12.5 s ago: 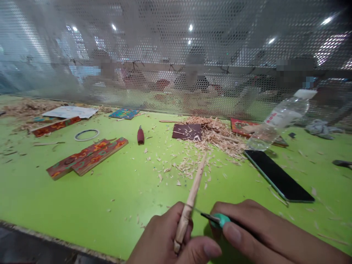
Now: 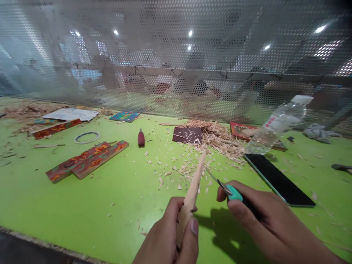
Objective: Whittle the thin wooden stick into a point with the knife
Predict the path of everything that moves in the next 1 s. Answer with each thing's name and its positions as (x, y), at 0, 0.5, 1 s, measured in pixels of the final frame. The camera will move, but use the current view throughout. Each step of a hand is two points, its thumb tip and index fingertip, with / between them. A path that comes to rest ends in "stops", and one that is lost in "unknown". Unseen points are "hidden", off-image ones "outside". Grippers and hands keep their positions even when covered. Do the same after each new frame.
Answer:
thin wooden stick: hidden (186, 169) (200, 192)
teal and black utility knife: (233, 194) (239, 192) (261, 179)
right hand: (220, 201)/(225, 216) (228, 197)/(225, 208) (229, 174)/(229, 171)

